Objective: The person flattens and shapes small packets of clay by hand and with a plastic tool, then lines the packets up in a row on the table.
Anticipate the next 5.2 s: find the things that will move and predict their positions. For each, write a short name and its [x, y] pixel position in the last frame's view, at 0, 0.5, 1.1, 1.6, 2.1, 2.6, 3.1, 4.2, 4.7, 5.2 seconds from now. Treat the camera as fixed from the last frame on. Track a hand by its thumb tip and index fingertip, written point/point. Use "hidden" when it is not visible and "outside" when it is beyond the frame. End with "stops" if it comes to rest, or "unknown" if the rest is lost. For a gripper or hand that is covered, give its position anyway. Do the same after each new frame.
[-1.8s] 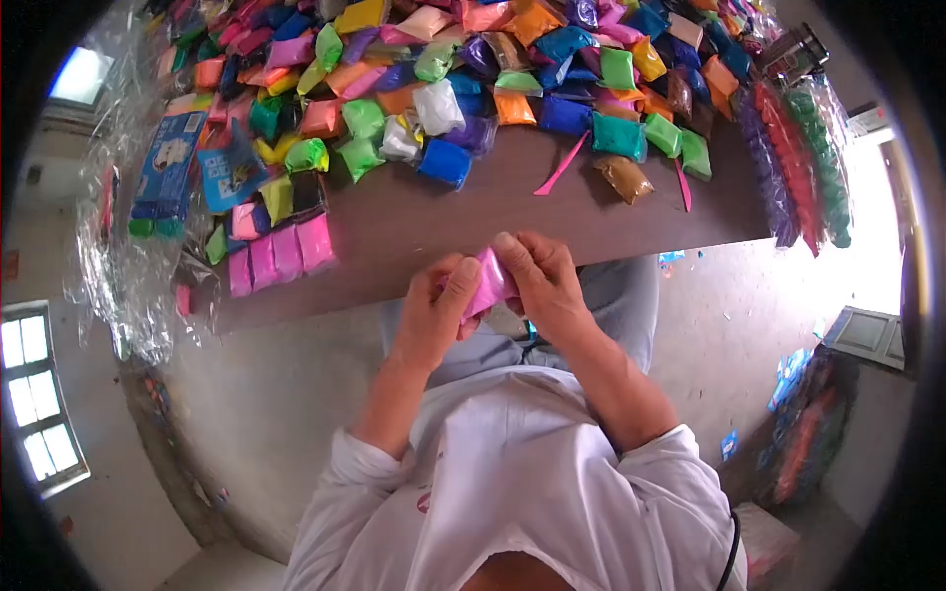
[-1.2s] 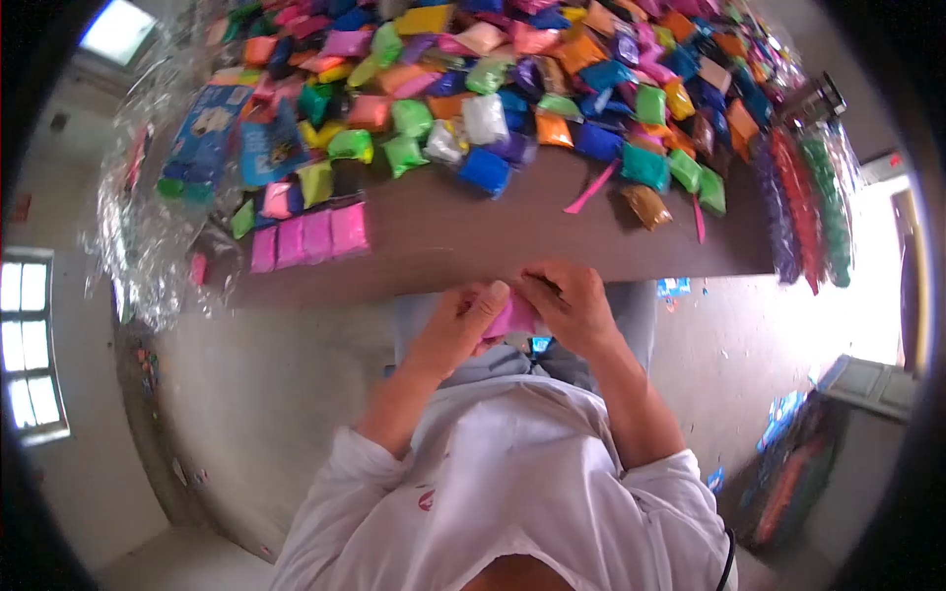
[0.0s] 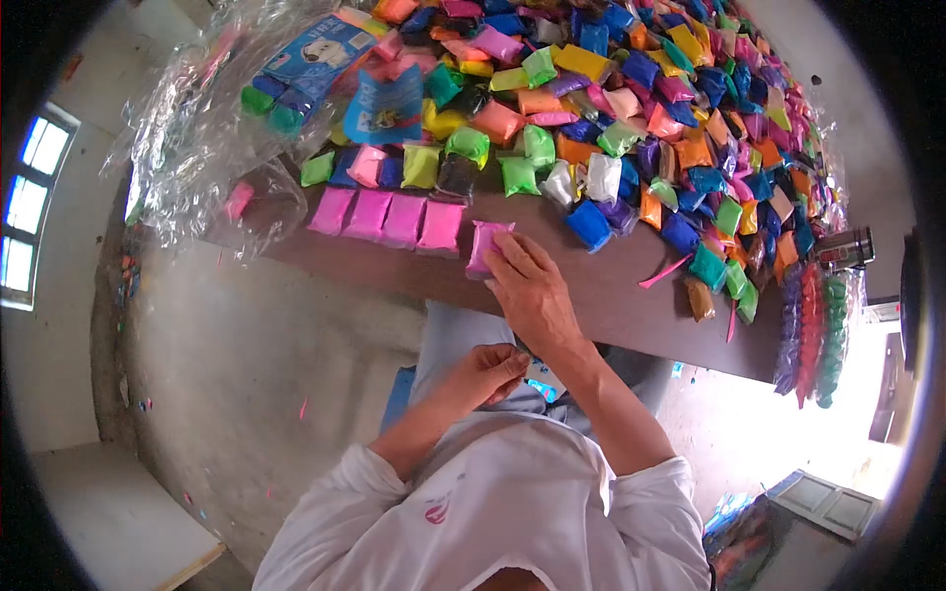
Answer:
pink clay packet: hidden hidden [758, 198] [758, 198] [770, 201] [616, 301] [604, 306] [610, 331] [622, 328] [607, 342]
left hand: [526, 356]/[516, 378] [542, 367]/[532, 387] [542, 342]/[533, 360] [586, 285]/[576, 310] [595, 296]/[584, 317] [610, 296]/[604, 329] [591, 304]/[590, 319] [570, 306]/[578, 351] [551, 304]/[561, 341] [577, 334]/[575, 350]
right hand: [496, 284]/[490, 253] [492, 286]/[491, 252] [557, 294]/[560, 286] [757, 217]/[764, 203] [782, 208]/[782, 201] [633, 295]/[623, 286] [620, 312]/[606, 291] [619, 341]/[617, 315] [627, 346]/[631, 318] [611, 343]/[611, 325]

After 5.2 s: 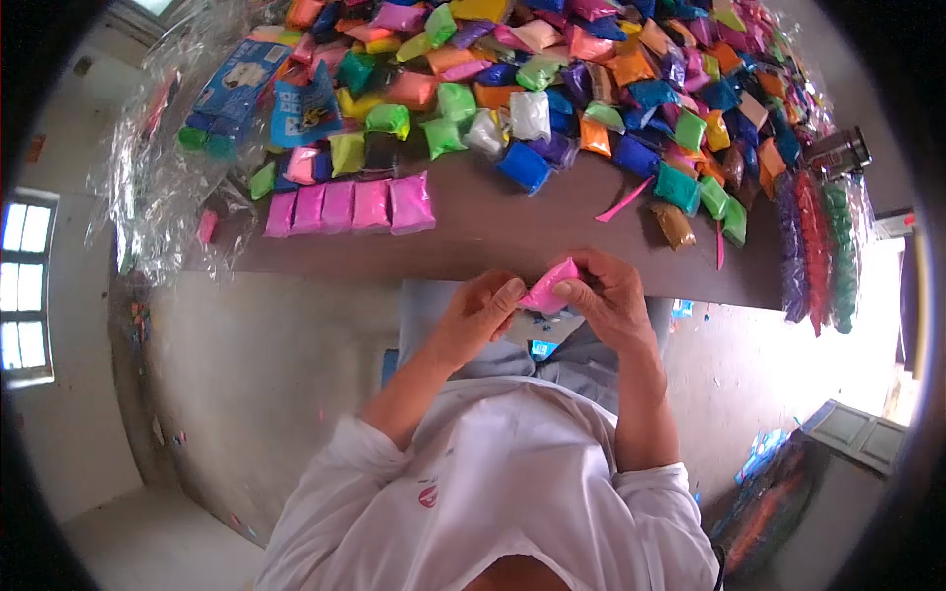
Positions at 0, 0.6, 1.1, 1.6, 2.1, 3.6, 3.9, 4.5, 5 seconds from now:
pink clay packet: [550, 287] [512, 265] [448, 199] [449, 193] [446, 181] [457, 196] stops
pink clay packet: [463, 69] [463, 69] [463, 69] [463, 69] [463, 69] [532, 280] [544, 278] [535, 284] [545, 287]
left hand: [515, 283]/[527, 302] [480, 267]/[498, 302] [492, 298]/[492, 333] [505, 302]/[499, 324] [507, 299]/[503, 323] [509, 283]/[531, 301] [533, 277]/[547, 279] [546, 286]/[542, 266] [552, 282]/[551, 291]
right hand: [556, 287]/[558, 268] [502, 260]/[509, 229] [451, 202]/[460, 169] [458, 224]/[458, 194] [443, 218]/[434, 193] [550, 281]/[544, 287] [570, 272]/[560, 264] [578, 273]/[566, 273] [588, 277]/[578, 277]

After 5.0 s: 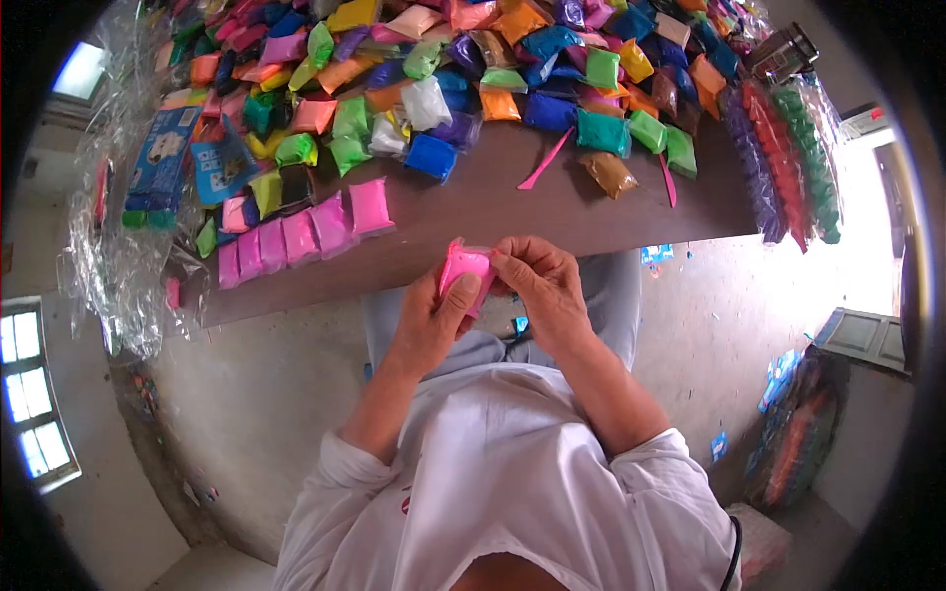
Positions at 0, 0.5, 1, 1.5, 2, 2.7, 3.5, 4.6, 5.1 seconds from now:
pink clay packet: [466, 276] [467, 282] [466, 285] [474, 287] [470, 288] [464, 296] [472, 285] [487, 284] [486, 294]
left hand: [469, 271]/[478, 277] [474, 279]/[486, 278] [467, 278]/[482, 283] [478, 285]/[486, 290] [473, 286]/[484, 291] [469, 298]/[477, 305] [478, 296]/[483, 286] [476, 285]/[481, 288] [469, 285]/[474, 301]
right hand: [502, 256]/[493, 259] [509, 260]/[493, 267] [524, 248]/[504, 253] [538, 236]/[521, 245] [502, 263]/[502, 267] [577, 228]/[568, 245] [505, 284]/[493, 278] [496, 281]/[490, 262] [507, 277]/[492, 270]

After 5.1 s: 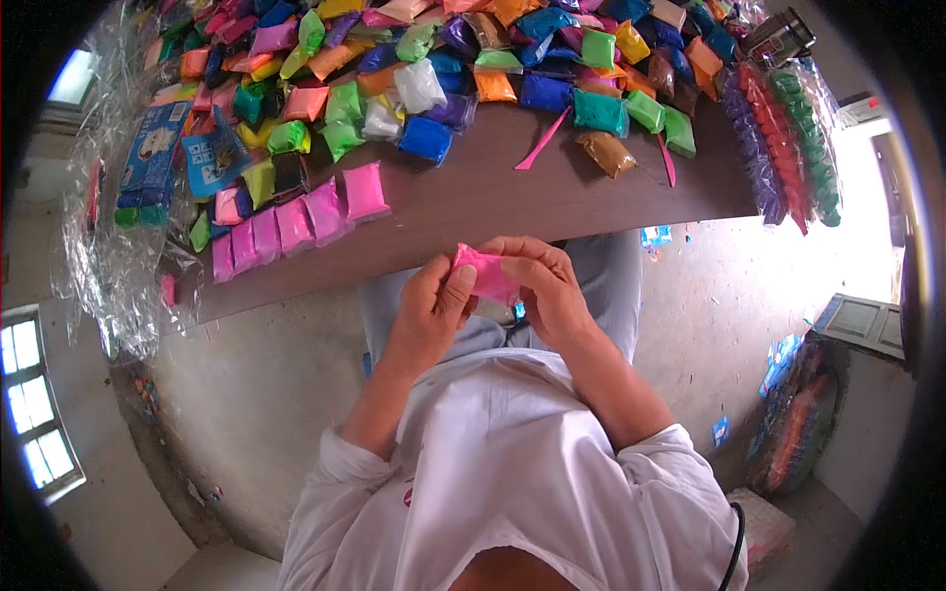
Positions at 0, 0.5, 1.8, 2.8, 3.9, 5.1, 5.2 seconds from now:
pink clay packet: [486, 275] [487, 279] [493, 275] [471, 270] [485, 279] [471, 254] [475, 254]
left hand: [469, 266]/[474, 283] [479, 274]/[478, 285] [476, 267]/[477, 286] [475, 264]/[470, 267] [482, 269]/[478, 268] [458, 244]/[470, 264] [460, 242]/[470, 263]
right hand: [507, 258]/[492, 251] [503, 257]/[490, 258] [504, 260]/[491, 251] [505, 270]/[496, 261] [531, 238]/[528, 234] [501, 270]/[496, 252] [508, 266]/[502, 250]

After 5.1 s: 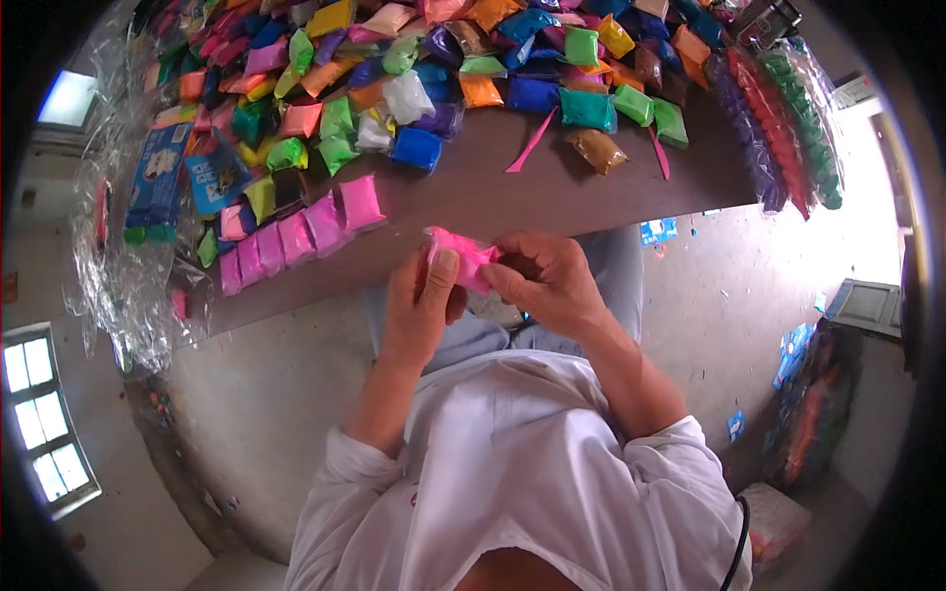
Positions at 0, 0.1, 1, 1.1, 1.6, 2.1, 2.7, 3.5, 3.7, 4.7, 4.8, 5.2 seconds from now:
pink clay packet: [461, 259] [465, 258] [459, 259] [463, 259] [465, 269] [454, 260] [444, 252] [442, 257] [446, 257] [466, 271] stops
left hand: [447, 249]/[462, 268] [448, 248]/[461, 267] [442, 250]/[456, 262] [449, 252]/[462, 264] [463, 266]/[467, 272] [466, 270]/[465, 262] [449, 256]/[457, 275] [429, 250]/[451, 275] [436, 250]/[457, 274] [466, 266]/[481, 287] [466, 267]/[482, 286] [467, 270]/[479, 294]
right hand: [490, 273]/[486, 255] [498, 268]/[493, 253] [497, 267]/[478, 267] [495, 267]/[477, 262] [496, 265]/[491, 255] [502, 274]/[482, 266] [495, 277]/[477, 267] [499, 277]/[492, 270] [492, 274]/[483, 272] [499, 249]/[485, 254] [499, 249]/[485, 254] [517, 226]/[505, 238]

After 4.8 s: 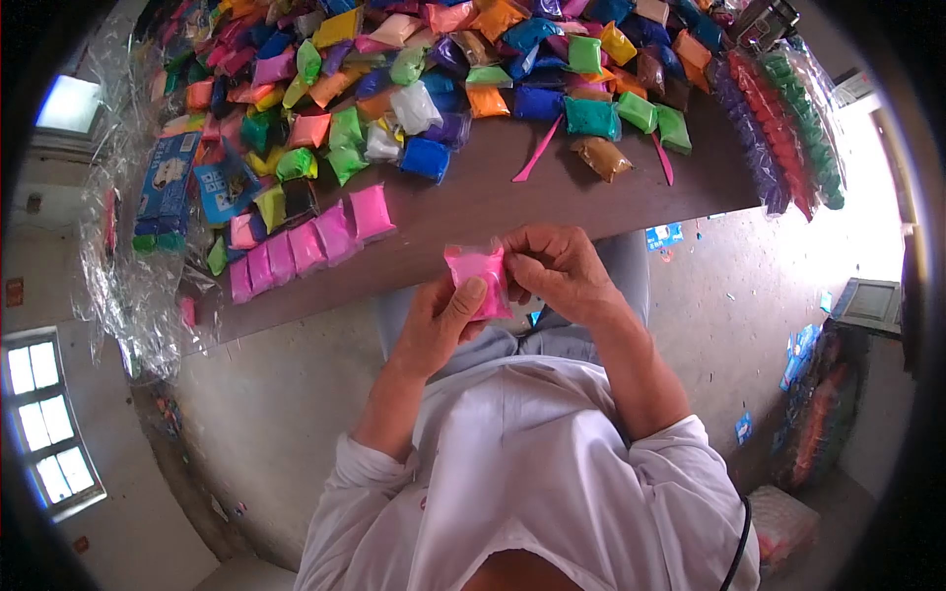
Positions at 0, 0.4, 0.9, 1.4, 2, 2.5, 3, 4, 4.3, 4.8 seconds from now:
left hand: [476, 276]/[491, 293] [477, 278]/[488, 301] [477, 281]/[484, 308] [478, 273]/[489, 300] [476, 282]/[492, 297] [483, 279]/[493, 290] [484, 281]/[490, 291] [461, 273]/[465, 278] [475, 281]/[467, 298] [472, 266]/[476, 271]
right hand: [508, 257]/[494, 262] [525, 234]/[514, 247] [518, 249]/[515, 250] [509, 259]/[506, 255] [519, 267]/[510, 274] [509, 275]/[492, 270] [510, 274]/[498, 276] [506, 262]/[504, 253] [516, 252]/[497, 252] [518, 269]/[512, 264]

